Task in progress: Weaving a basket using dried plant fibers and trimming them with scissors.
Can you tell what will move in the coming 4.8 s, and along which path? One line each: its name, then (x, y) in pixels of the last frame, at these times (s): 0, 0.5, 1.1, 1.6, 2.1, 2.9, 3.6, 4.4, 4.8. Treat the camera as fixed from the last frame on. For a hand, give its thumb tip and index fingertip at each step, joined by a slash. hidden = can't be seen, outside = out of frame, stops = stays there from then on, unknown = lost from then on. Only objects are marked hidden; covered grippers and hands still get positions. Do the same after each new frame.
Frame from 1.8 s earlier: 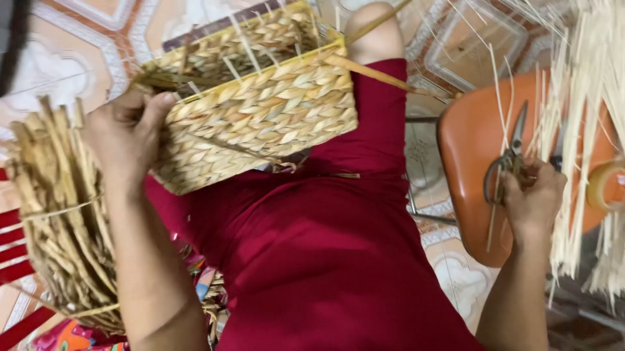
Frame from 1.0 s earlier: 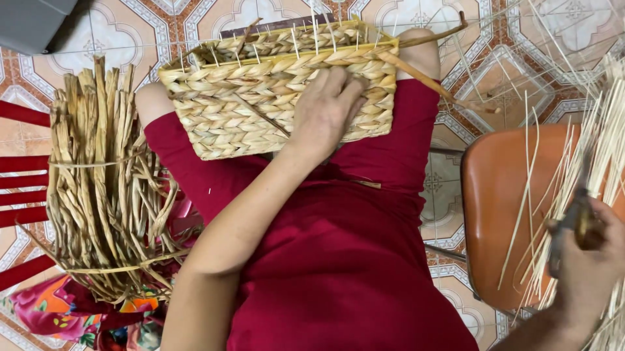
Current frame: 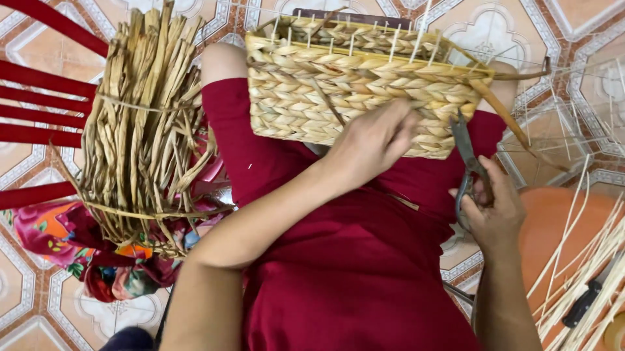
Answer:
rectangular woven basket: (361, 86) (359, 91) (354, 86) (339, 88) (360, 89) (352, 92) (348, 101) (370, 94) (377, 90)
metal scissors: (471, 164) (392, 132) (377, 122) (369, 125) (361, 119) (372, 95) (337, 69) (503, 72) (546, 132)
thin brown fiber scrap: (329, 103) (329, 103) (308, 129) (245, 77) (269, 94) (144, 36) hidden hidden hidden
left hand: (408, 127)/(405, 125) (331, 152)/(322, 148) (321, 159)/(311, 150) (230, 93)/(231, 92) (270, 89)/(274, 84) (164, 21)/(161, 14) (291, 38)/(283, 44) (236, 42)/(242, 33) (324, 70)/(323, 57)
right hand: (463, 190)/(481, 159) (404, 159)/(409, 118) (395, 156)/(383, 114) (383, 159)/(375, 118) (374, 144)/(364, 107) (377, 130)/(376, 82) (339, 106)/(346, 71) (505, 132)/(522, 50) (549, 184)/(551, 129)

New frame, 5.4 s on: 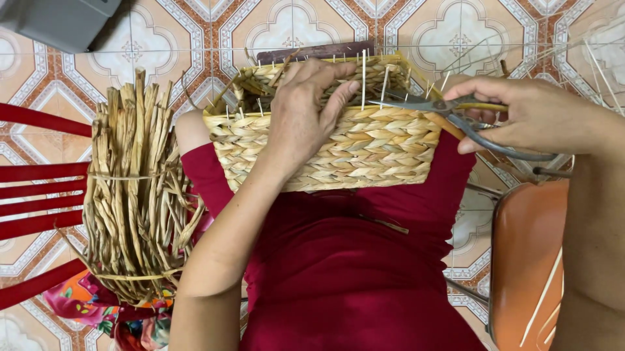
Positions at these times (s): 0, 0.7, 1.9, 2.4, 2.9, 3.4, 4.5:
rectangular woven basket: (324, 122) (325, 123) (319, 123) (319, 124) (321, 123) (321, 123) (309, 131)
metal scissors: (444, 108) (439, 108) (408, 101) (405, 102) (504, 89) (470, 114) (566, 254)
left hand: (354, 89)/(348, 73) (346, 85)/(347, 76) (320, 68)/(327, 59) (320, 70)/(328, 62) (315, 70)/(322, 60) (316, 71)/(322, 62) (195, 116)/(194, 106)
right hand: (459, 153)/(456, 105) (457, 149)/(448, 107) (420, 144)/(415, 98) (419, 141)/(412, 95) (502, 133)/(503, 74) (477, 159)/(471, 105) (549, 264)/(579, 256)

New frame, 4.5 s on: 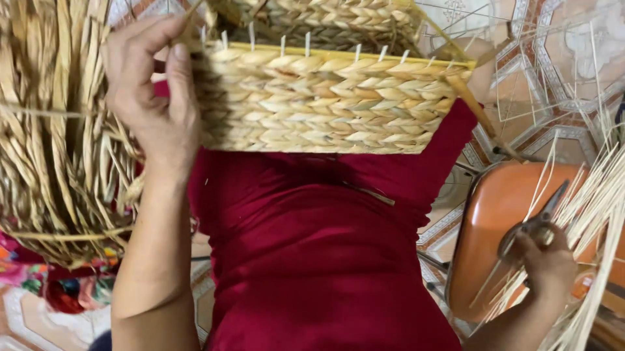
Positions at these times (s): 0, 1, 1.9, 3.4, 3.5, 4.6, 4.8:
rectangular woven basket: (322, 78) (312, 52) (332, 35) (390, 31) (378, 37) (349, 59) (351, 50)
pale tan fiber strand: hidden hidden hidden (532, 63) (507, 75) (484, 87) (511, 69)
left hand: (180, 38)/(178, 23) (231, 40)/(200, 32) (248, 46)/outside (441, 60)/(451, 26) (461, 67)/(482, 35) (482, 96)/(480, 80) (475, 69)/(506, 54)
right hand: (524, 234)/(551, 227) (282, 126)/(282, 67) (433, 96)/(438, 80) (547, 86)/(549, 71) (519, 81)/(533, 50) (469, 89)/(474, 84) (494, 103)/(508, 88)

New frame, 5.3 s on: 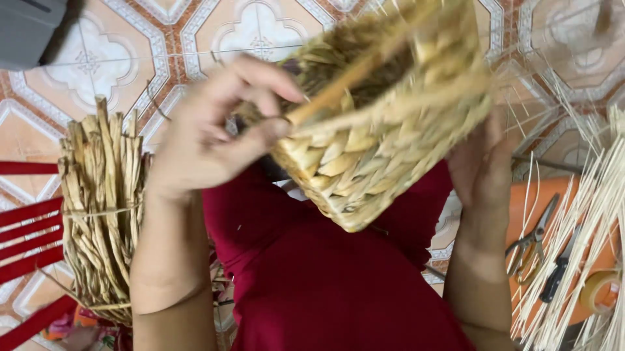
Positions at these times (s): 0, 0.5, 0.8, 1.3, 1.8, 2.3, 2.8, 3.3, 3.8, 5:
rectangular woven basket: (376, 112) (329, 136) (303, 138) (299, 131) (305, 127) (299, 128) (299, 131) (297, 131) (302, 129) (296, 130)
orange-brown fiber strand: (342, 83) (305, 183) (310, 205) (311, 205) (302, 134) (302, 185) (297, 184) (311, 193) (325, 201) (307, 218)
pale tan fiber strand: (406, 164) (332, 245) (332, 249) (333, 250) (330, 251) (326, 255) (324, 252) (332, 180) (317, 190) (312, 196)
left hand: (283, 118)/(282, 90) (248, 189)/(252, 170) (266, 202)/(259, 193) (267, 199)/(259, 198) (273, 183)/(260, 186) (289, 196)/(280, 183) (270, 190)/(261, 188) (282, 198)/(275, 183) (275, 204)/(280, 198) (277, 216)/(273, 204)
right hand: (515, 142)/(486, 80) (413, 204)/(428, 186) (404, 170)/(403, 167) (290, 193)/(290, 182) (308, 206)/(310, 200) (307, 192)/(308, 171) (316, 224)/(320, 203) (376, 174)/(373, 169) (340, 166)/(328, 172) (315, 179)/(300, 187)

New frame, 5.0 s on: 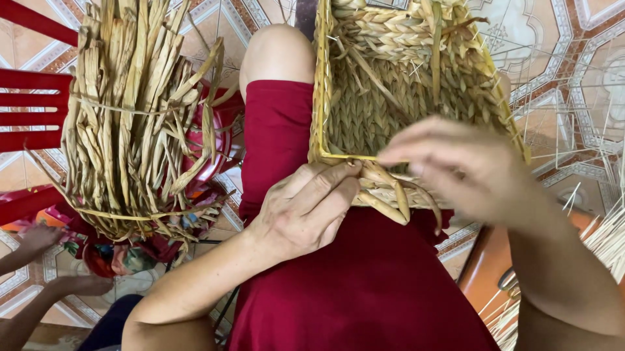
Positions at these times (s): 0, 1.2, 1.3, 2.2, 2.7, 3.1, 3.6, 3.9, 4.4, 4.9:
rectangular woven basket: (410, 105) (407, 107) (408, 105) (411, 105) (412, 104) (410, 101) (407, 103) (406, 99) (400, 96) (399, 97)
orange-brown fiber strand: (383, 207) (411, 182) (412, 181) (414, 199) (416, 196) (379, 197) (338, 198) (364, 203) (360, 210) (360, 211)
pale tan fiber strand: (391, 183) (389, 127) (392, 122) (405, 157) (448, 193) (428, 195) (408, 178) (397, 168) (400, 166) (373, 167)
left hand: (349, 195)/(354, 182) (351, 192)/(347, 183) (341, 183)/(352, 174) (361, 192)/(381, 181) (367, 157)/(361, 137) (347, 150)/(348, 139) (355, 163)/(348, 153) (363, 176)/(352, 149) (356, 160)/(349, 143) (353, 157)/(352, 141)
right hand: (402, 165)/(380, 169) (420, 81)/(439, 88) (434, 72)/(421, 63) (413, 165)/(422, 159) (455, 182)/(440, 184) (411, 194)/(404, 183) (393, 184)/(374, 158) (421, 197)/(406, 186) (413, 176)/(413, 166) (380, 177)/(393, 177)

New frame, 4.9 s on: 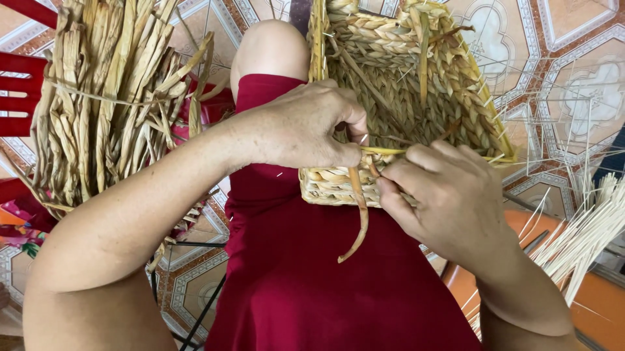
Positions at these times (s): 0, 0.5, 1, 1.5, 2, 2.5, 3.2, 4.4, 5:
rectangular woven basket: (400, 102) (403, 104) (405, 105) (410, 109) (404, 117) (404, 128) (401, 116) (418, 109) (406, 110)
orange-brown fiber strand: (362, 213) (376, 187) (378, 197) (389, 208) (389, 208) (389, 208) (389, 208) (372, 167) (364, 170)
pale tan fiber strand: (375, 170) (383, 176) (392, 183) (351, 119) (353, 144) (347, 136) (338, 124) (334, 106) (326, 109)
left hand: (354, 160)/(353, 144) (364, 146)/(379, 148) (365, 153)/(369, 152) (320, 70)/(324, 60) (348, 149)/(353, 141) (345, 149)/(368, 128) (325, 109)/(340, 110) (350, 176)/(355, 166) (342, 170)/(348, 159)
right hand: (381, 179)/(394, 179) (380, 171)/(399, 176) (371, 175)/(396, 180) (393, 174)/(398, 145) (374, 184)/(368, 157) (362, 164)/(367, 155) (387, 171)/(393, 153) (386, 149)/(373, 120) (355, 130)/(346, 127)

